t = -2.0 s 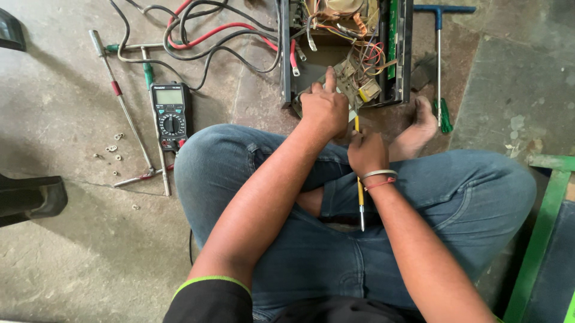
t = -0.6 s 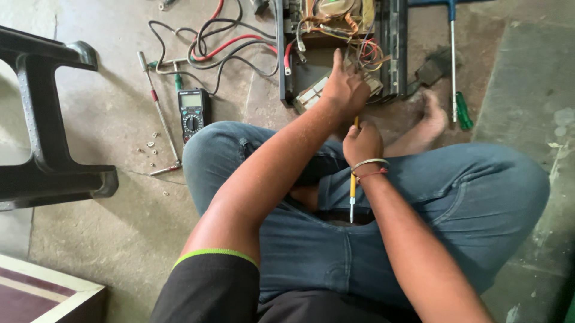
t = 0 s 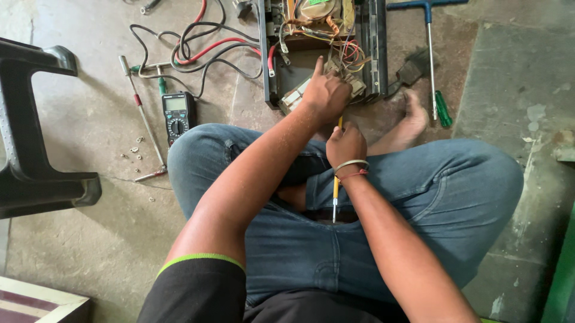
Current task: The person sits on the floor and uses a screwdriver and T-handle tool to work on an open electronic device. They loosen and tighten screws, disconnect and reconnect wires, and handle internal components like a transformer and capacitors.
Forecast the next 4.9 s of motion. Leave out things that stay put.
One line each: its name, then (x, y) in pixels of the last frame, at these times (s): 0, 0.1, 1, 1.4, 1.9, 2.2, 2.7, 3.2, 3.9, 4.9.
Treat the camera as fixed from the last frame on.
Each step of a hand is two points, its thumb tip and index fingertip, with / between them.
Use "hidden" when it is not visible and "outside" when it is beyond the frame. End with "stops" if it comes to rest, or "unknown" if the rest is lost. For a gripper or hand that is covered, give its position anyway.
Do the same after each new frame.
yellow screwdriver: (339, 160) (339, 159) (336, 159) (355, 162) (387, 142) (385, 139) (380, 136) (390, 101) (385, 101) (392, 98)
left hand: (345, 97)/(340, 97) (344, 98)/(341, 96) (339, 98)/(346, 85) (340, 86)/(341, 84) (330, 80)/(330, 84) (330, 89)/(330, 95) (329, 86)/(329, 92) (332, 86)/(329, 91) (343, 103)/(333, 97) (335, 109)/(339, 106)
right hand: (337, 127)/(340, 131) (337, 126)/(340, 131) (335, 126)/(342, 126) (353, 128)/(348, 128) (397, 102)/(386, 99) (395, 98)/(383, 95) (385, 97)/(375, 93) (362, 72)/(386, 63) (358, 74)/(383, 72) (377, 62)/(379, 67)

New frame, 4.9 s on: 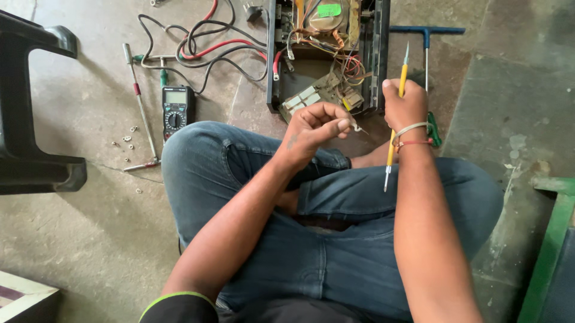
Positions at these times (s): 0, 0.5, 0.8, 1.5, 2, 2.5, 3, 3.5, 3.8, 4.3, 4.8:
yellow screwdriver: (396, 118) (398, 117) (399, 116) (398, 122) (425, 122) (425, 140) (402, 124) (392, 130) (389, 127) (384, 127) (382, 131)
small electronic component with leads: (356, 127) (339, 117) (299, 92) (294, 92) (304, 100) (308, 103) (310, 108) (312, 107) (318, 112) hidden hidden
left hand: (344, 123)/(348, 121) (326, 116)/(325, 105) (292, 96)/(285, 82) (287, 89)/(287, 80) (303, 97)/(301, 93) (303, 98)/(302, 95) (304, 103)/(304, 96) (305, 102)/(307, 94) (311, 105)/(314, 97) (301, 91)/(305, 83) (241, 75)/(242, 71)
right hand: (386, 81)/(386, 87) (385, 82)/(383, 87) (387, 82)/(384, 87) (387, 86)/(380, 88) (421, 101)/(417, 96) (422, 117)/(419, 119) (395, 104)/(392, 96) (383, 107)/(380, 100) (379, 101)/(376, 95) (370, 100)/(366, 94) (367, 100)/(364, 95)

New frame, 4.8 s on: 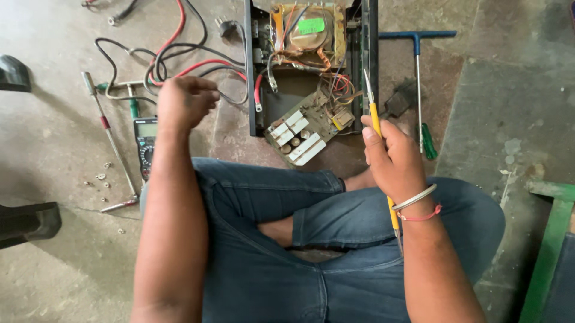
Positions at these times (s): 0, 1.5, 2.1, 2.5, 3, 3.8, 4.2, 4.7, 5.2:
yellow screwdriver: (384, 163) (358, 185) (356, 185) (357, 184) (354, 183) (331, 184) (329, 183) (330, 181) (334, 185)
left hand: (214, 95)/(214, 88) (334, 137)/(341, 121) (321, 133)/(320, 133) (320, 135)/(317, 134) (333, 154)/(322, 137) (321, 143)/(322, 138) (322, 142)/(323, 138) (322, 142)/(323, 138) (332, 153)/(319, 134)
right hand: (366, 130)/(361, 121) (340, 152)/(346, 174) (338, 151)/(342, 155) (338, 150)/(342, 153) (338, 149)/(339, 154) (331, 143)/(324, 152) (332, 139)/(324, 153) (333, 138)/(325, 152) (337, 143)/(329, 154)

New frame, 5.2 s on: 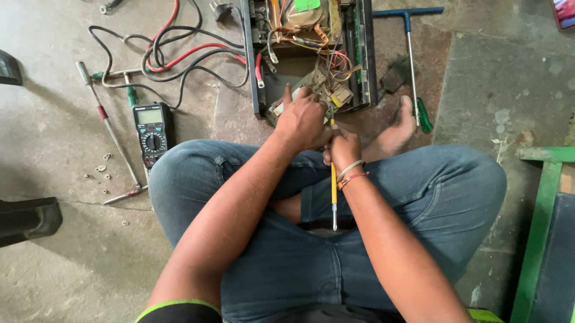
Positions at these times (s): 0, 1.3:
left hand: (330, 130)/(317, 114) (324, 110)/(319, 112)

